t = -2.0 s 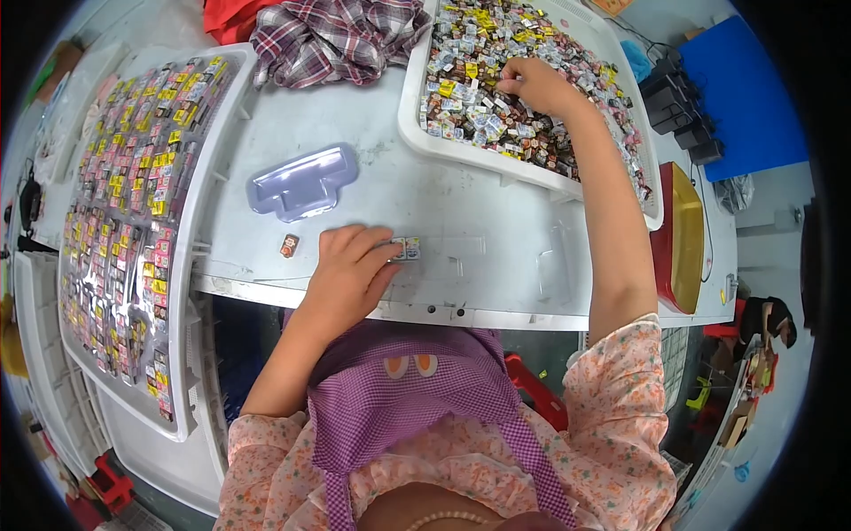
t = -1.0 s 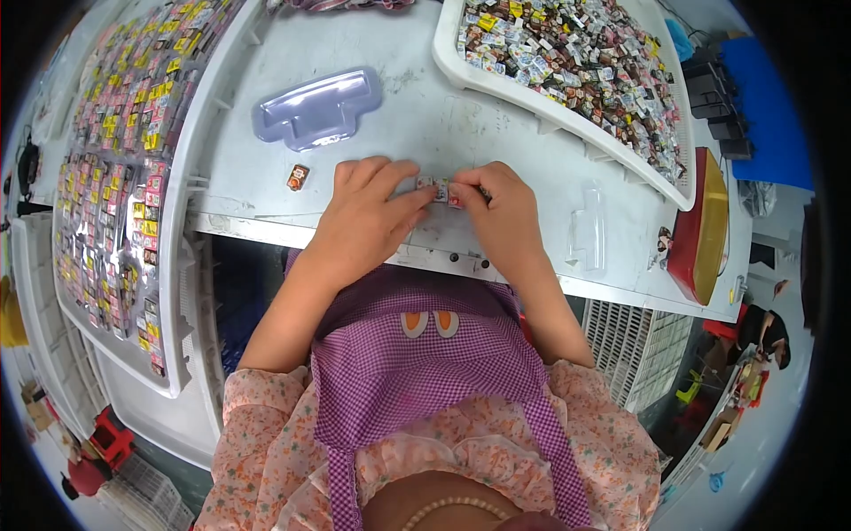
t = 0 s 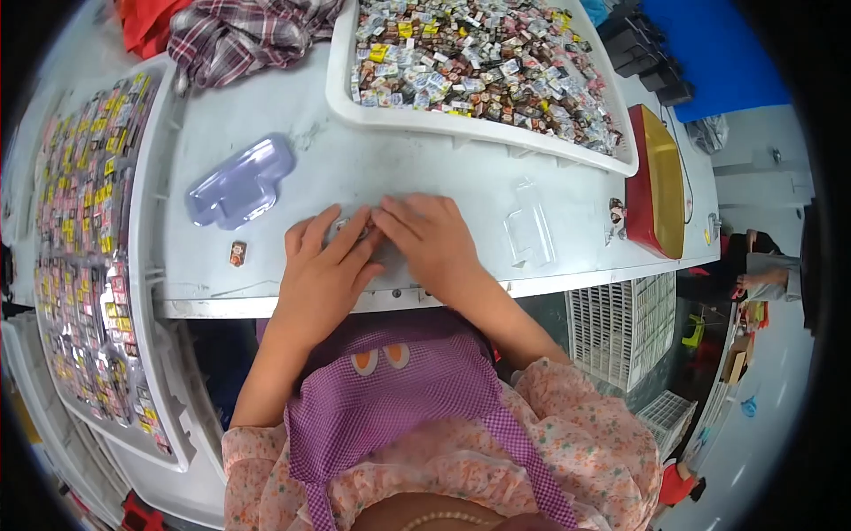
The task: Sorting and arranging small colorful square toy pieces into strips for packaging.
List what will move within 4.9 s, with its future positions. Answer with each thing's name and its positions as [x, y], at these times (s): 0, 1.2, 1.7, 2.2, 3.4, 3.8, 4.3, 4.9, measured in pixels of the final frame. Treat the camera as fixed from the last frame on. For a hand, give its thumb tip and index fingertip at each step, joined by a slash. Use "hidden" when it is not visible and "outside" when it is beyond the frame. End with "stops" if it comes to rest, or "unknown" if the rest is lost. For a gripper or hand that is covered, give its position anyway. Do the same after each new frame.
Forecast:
pink square toy piece: hidden [436, 204] [413, 195] hidden [379, 212] stops
left hand: [371, 268]/[373, 234] [379, 268]/[390, 232] [383, 271]/[388, 229] [382, 271]/[381, 231] [358, 246]/[355, 201] [384, 266]/[395, 205] [385, 277]/[392, 213] [377, 267]/[377, 201]
right hand: [400, 236]/[377, 217] [449, 195]/[440, 186] [425, 196]/[420, 182] [403, 201]/[396, 193] [495, 186]/[492, 170] [535, 154]/[539, 138] [506, 88]/[515, 77] [490, 90]/[496, 85]

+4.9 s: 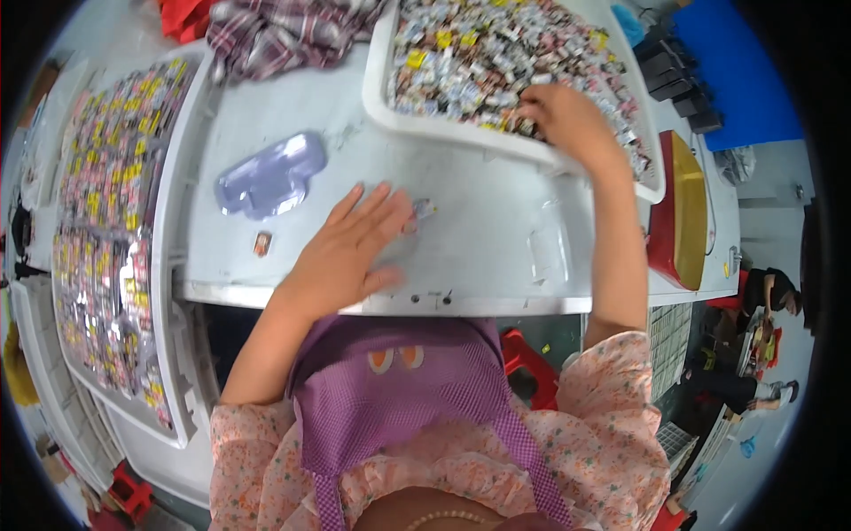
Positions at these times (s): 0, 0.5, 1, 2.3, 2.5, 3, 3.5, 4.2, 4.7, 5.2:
dark brown square toy piece: hidden [482, 175] [467, 213] [436, 220] [405, 218] [432, 205] [459, 192] [464, 193] [456, 193] [448, 195]
white and blue square toy piece: hidden hidden hidden [379, 231] [360, 228] [321, 238] [319, 235] hidden hidden hidden
left hand: [399, 270]/[406, 206] [382, 240]/[385, 206] [379, 248]/[376, 207] [373, 243]/[373, 228] [366, 241]/[362, 227] [323, 247]/[307, 239] [320, 243]/[315, 221] [363, 229]/[364, 211] [403, 200]/[401, 190] [419, 210]/[412, 200]
right hand: [525, 105]/[531, 101] [495, 176]/[495, 162] [474, 217]/[471, 208] [443, 224]/[441, 212] [410, 225]/[410, 215] [379, 233]/[371, 219] [450, 199]/[434, 171] [470, 188]/[461, 176] [459, 188]/[454, 175] [452, 192]/[445, 179]

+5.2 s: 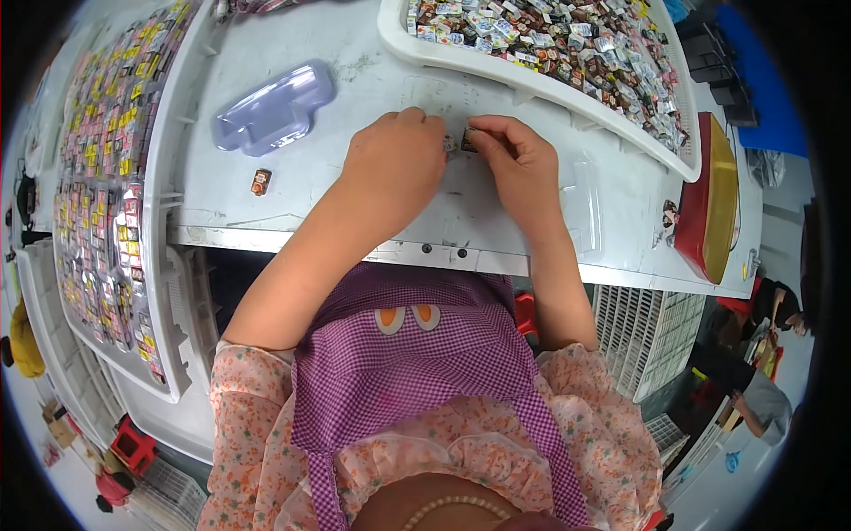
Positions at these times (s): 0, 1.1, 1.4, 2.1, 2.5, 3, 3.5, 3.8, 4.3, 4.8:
dark brown square toy piece: [469, 139] [447, 149] [442, 139] stops
white and blue square toy piece: hidden hidden hidden [376, 197] [448, 177] [425, 174] stops
yellow square toy piece: hidden hidden hidden hidden hidden hidden hidden outside [417, 183] [412, 180]
left hand: [436, 154]/[428, 142] [423, 162]/[428, 145] [383, 154]/[387, 143] [376, 182]/[390, 126] [369, 153]/[402, 101] [386, 7]/outside outside [437, 8]/outside [412, 207]/[411, 189] [387, 160]/[391, 140]
right hand: [474, 137]/[467, 122] [458, 141]/[451, 129] [450, 169]/[445, 133] [413, 227]/[417, 187] [444, 192]/[446, 164] [434, 204]/[431, 186] [444, 183]/[443, 165] [447, 179]/[444, 163] [443, 179]/[439, 161] [447, 170]/[445, 156]

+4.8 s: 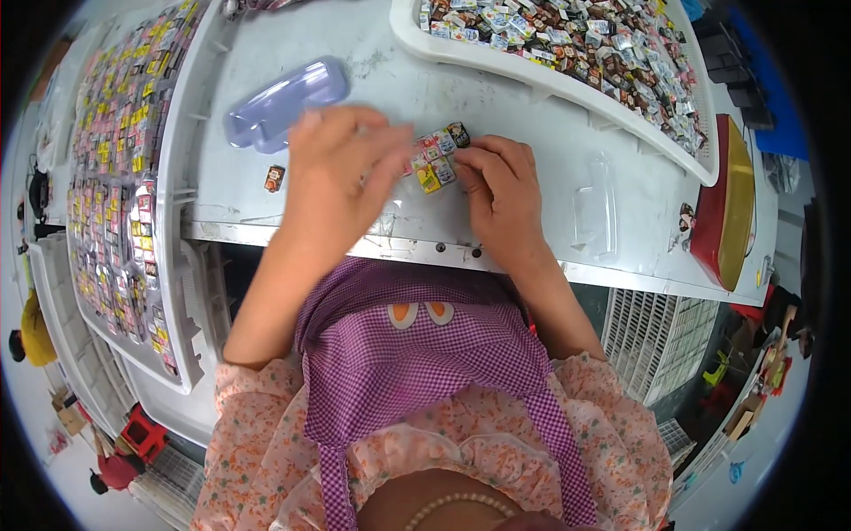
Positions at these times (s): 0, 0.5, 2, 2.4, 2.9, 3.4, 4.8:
clear plastic blister tray: [420, 158] [420, 158] [420, 158] [420, 158] [420, 158] [420, 158] [403, 168]
yellow square toy piece: hidden hidden [429, 185] [412, 184] stops
left hand: [402, 159]/[406, 139] outside [418, 186]/[419, 170] [408, 201]/[411, 170] [410, 216]/[412, 183] [379, 218]/[367, 160] [395, 220]/[394, 183]
right hand: [464, 169]/[462, 155] [469, 171]/[467, 156] [454, 175]/[451, 162] [452, 176]/[451, 161] [449, 175]/[449, 160] [443, 188]/[445, 157] [425, 184]/[420, 166]

